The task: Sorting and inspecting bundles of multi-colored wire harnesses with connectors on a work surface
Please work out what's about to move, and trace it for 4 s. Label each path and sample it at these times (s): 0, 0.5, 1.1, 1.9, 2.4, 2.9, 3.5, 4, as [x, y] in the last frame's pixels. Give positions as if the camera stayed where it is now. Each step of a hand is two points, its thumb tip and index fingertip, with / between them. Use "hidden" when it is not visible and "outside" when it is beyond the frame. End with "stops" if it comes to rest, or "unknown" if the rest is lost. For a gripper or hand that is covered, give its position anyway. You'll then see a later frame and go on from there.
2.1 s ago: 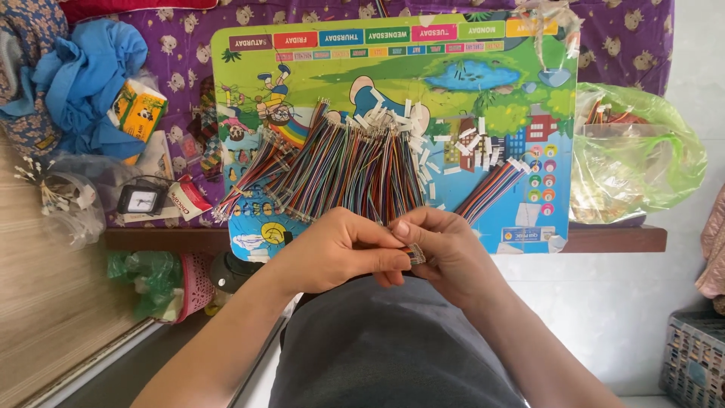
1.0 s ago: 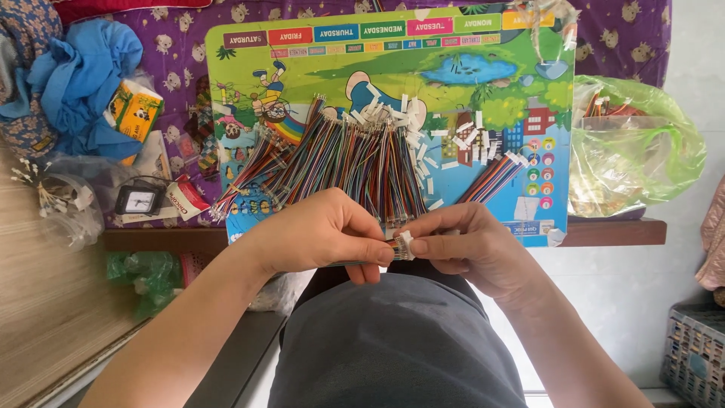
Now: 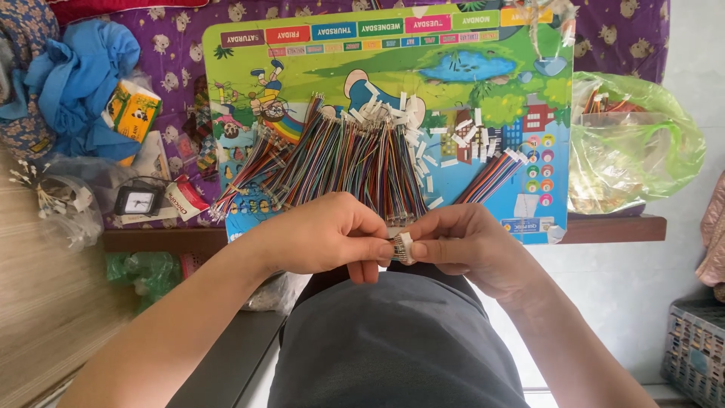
multi-colored wire harness with white connector: [398, 247] [395, 242] [392, 239] [380, 235] [377, 236] [385, 240] [388, 240] [382, 239]
left hand: [389, 253]/[388, 270] [388, 250]/[386, 266] [387, 246]/[381, 265] [383, 242]/[384, 263] [376, 220]/[385, 235] [381, 230]/[378, 245] [381, 231]/[377, 246] [381, 227]/[387, 238]
right hand: [407, 257]/[401, 242] [406, 248]/[401, 237] [399, 249]/[396, 236] [390, 237]/[385, 228] [400, 237]/[395, 226] [405, 244]/[401, 234] [404, 246]/[401, 236] [405, 240]/[401, 229]

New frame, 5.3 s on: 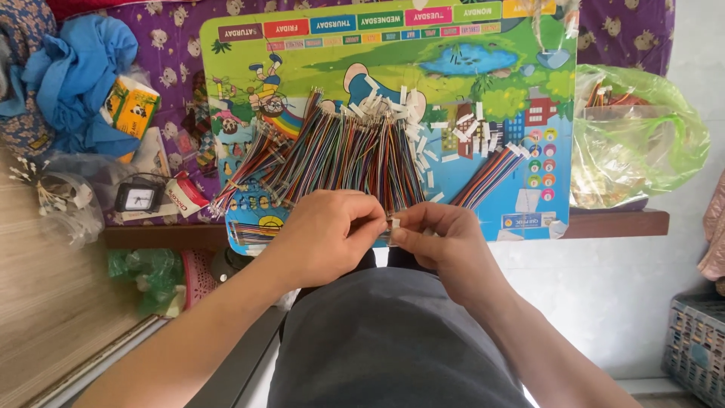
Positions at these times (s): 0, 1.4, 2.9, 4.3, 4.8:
multi-colored wire harness with white connector: [368, 230] [361, 223] [487, 172] [461, 184] [461, 184]
left hand: [381, 219]/[380, 236] [381, 227]/[379, 232] [492, 185]/[488, 161] [340, 191]/[331, 201] [341, 195]/[336, 200]
right hand: [393, 238]/[392, 229] [400, 232]/[398, 224] [531, 181]/[506, 177] [542, 234]/[543, 234] unknown

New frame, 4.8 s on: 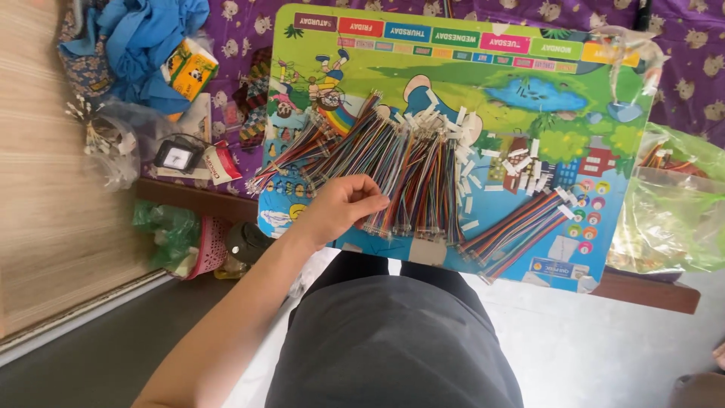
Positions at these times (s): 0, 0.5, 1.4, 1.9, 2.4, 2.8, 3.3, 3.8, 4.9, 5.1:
multi-colored wire harness with white connector: [391, 185] [398, 185] [426, 186] [426, 174] [422, 179] [408, 202] [415, 246] [412, 253] [405, 264] [419, 223]
left hand: [387, 202]/[380, 206] [393, 203]/[386, 206] [433, 211]/[446, 218] [433, 210]/[442, 201] [432, 203]/[444, 196] [414, 147]/[428, 148] [454, 219]/[450, 229] [449, 228]/[449, 233] [456, 236]/[455, 239] [456, 220]/[455, 226]

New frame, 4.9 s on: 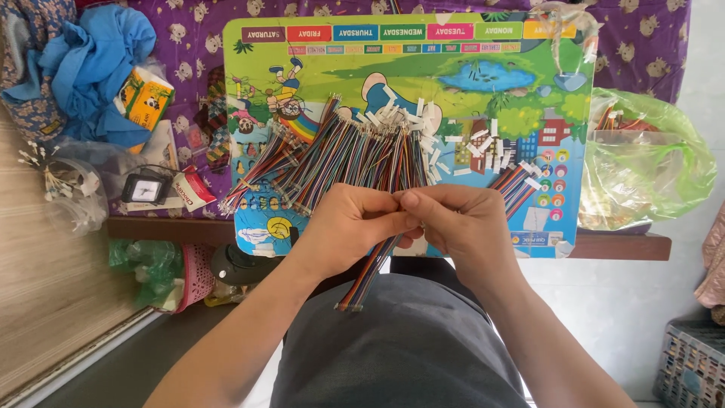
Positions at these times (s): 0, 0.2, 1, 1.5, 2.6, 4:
multi-colored wire harness with white connector: [375, 256] [382, 215] [397, 231] [397, 237] [402, 249] [350, 253]
left hand: [419, 221]/[419, 224] [416, 205]/[417, 211] [405, 243]/[412, 242] [402, 248]/[407, 249] [406, 259]/[411, 254] [397, 254]/[397, 257]
right hand: [408, 198]/[401, 198] [417, 176]/[404, 184] [412, 217]/[405, 202] [407, 243]/[400, 221] [410, 255]/[399, 240] [414, 248]/[407, 230]

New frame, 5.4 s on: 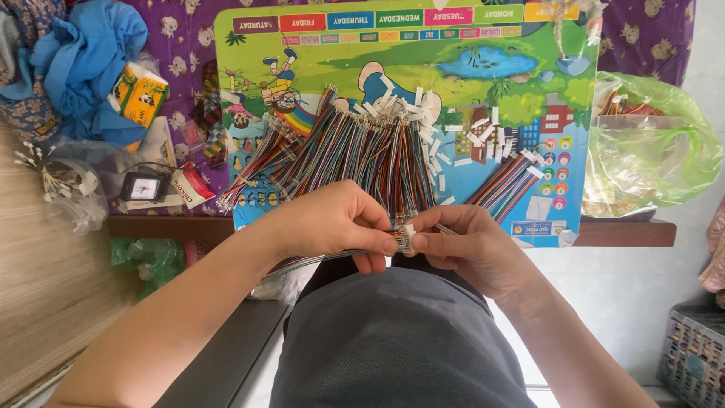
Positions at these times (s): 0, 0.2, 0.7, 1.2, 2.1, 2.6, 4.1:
multi-colored wire harness with white connector: [340, 253] [342, 254] [339, 254] [344, 259] [373, 228] [355, 248] [352, 230]
left hand: [395, 252]/[398, 254] [396, 252]/[400, 255] [392, 250]/[395, 257] [395, 257]/[398, 268] [386, 236]/[384, 255] [386, 225]/[389, 240] [385, 220]/[393, 232]
right hand: [413, 245]/[405, 233] [417, 250]/[409, 238] [409, 248]/[404, 235] [415, 255]/[410, 245] [401, 238]/[400, 226] stops

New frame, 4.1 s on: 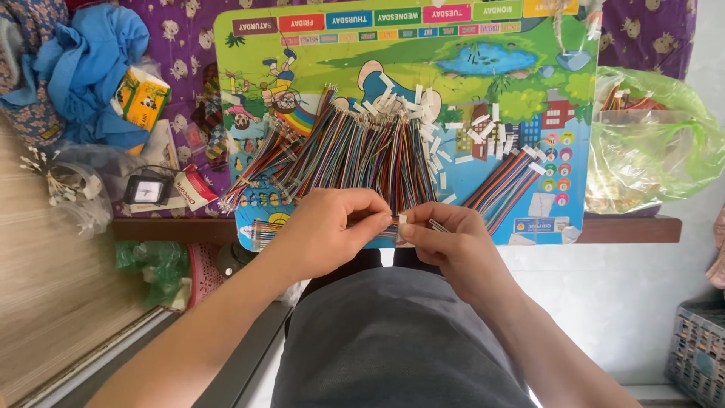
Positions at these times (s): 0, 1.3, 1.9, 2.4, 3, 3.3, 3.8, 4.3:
multi-colored wire harness with white connector: [351, 227] [364, 236] [393, 233] [400, 235] [399, 231] [340, 228] [359, 226] [357, 228]
left hand: [384, 216]/[392, 228] [385, 232]/[376, 237] [390, 224]/[371, 230] [394, 228]/[376, 234] [397, 222]/[379, 229] [395, 221]/[382, 228] [387, 233]/[388, 239] [386, 239]/[386, 247]
right hand: [399, 232]/[396, 228] [407, 242]/[399, 234] [415, 234]/[409, 234] [415, 237]/[410, 238] [412, 236]/[406, 231] [409, 234]/[404, 226] [408, 237]/[403, 227] [403, 236]/[400, 226]

